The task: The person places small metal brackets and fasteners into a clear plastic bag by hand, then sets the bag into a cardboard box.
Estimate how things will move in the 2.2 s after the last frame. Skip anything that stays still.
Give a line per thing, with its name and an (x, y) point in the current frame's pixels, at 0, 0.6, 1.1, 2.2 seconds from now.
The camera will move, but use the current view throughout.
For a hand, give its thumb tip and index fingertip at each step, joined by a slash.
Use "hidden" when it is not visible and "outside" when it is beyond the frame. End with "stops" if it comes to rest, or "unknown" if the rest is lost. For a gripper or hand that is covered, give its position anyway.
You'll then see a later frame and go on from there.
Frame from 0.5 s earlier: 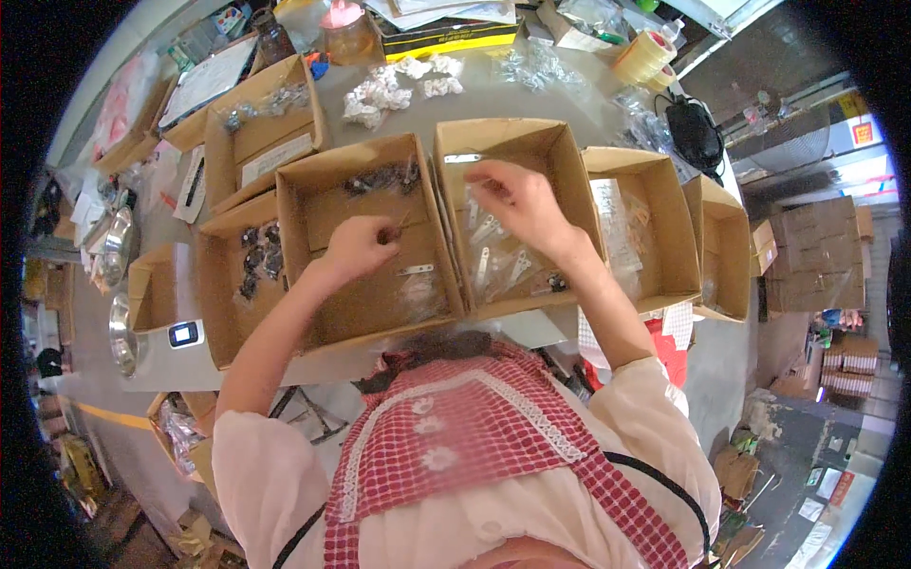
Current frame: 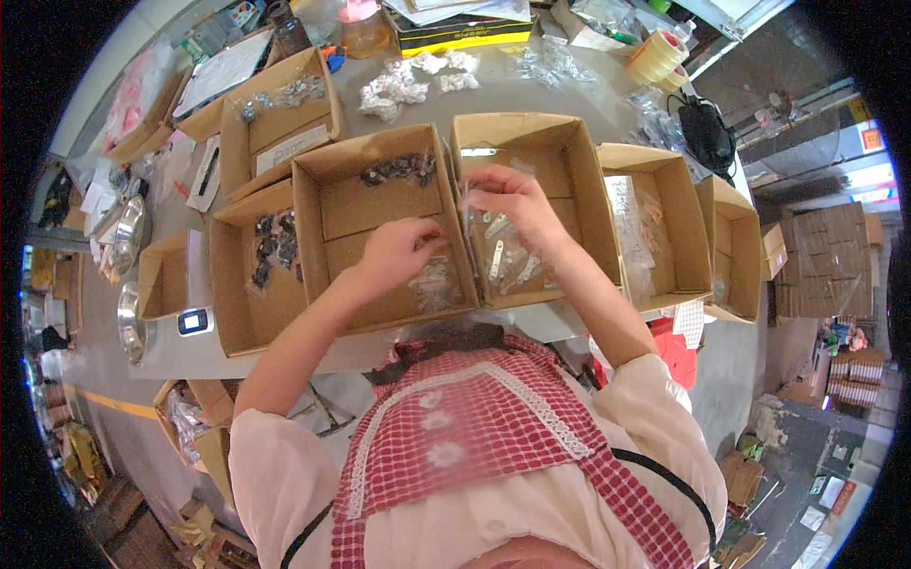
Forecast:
metal bracket in clear plastic bag: (467, 211) (459, 240) (484, 225) (451, 268)
small flat metal bracket: (431, 245) (406, 230) (426, 221) hidden
left hand: (437, 247)/(435, 235) (412, 243)/(405, 238) (442, 228)/(451, 209) (445, 233)/(431, 238)
right hand: (474, 194)/(464, 181) (462, 221)/(454, 209) (486, 213)/(475, 198) (480, 272)/(477, 263)

